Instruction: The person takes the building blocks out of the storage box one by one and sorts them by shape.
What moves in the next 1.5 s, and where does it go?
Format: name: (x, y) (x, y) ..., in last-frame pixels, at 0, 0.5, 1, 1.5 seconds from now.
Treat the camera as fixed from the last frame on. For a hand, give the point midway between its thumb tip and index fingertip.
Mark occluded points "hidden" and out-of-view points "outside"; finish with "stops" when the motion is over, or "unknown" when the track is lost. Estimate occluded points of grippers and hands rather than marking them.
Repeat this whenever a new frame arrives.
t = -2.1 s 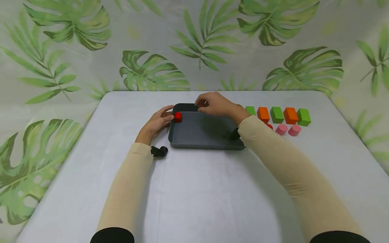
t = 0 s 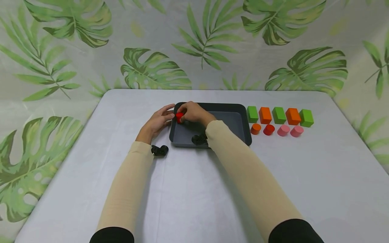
red cylinder block: (180, 117) (186, 111) (239, 112) (311, 123)
right hand: (182, 117) (189, 112) (240, 112) (307, 122)

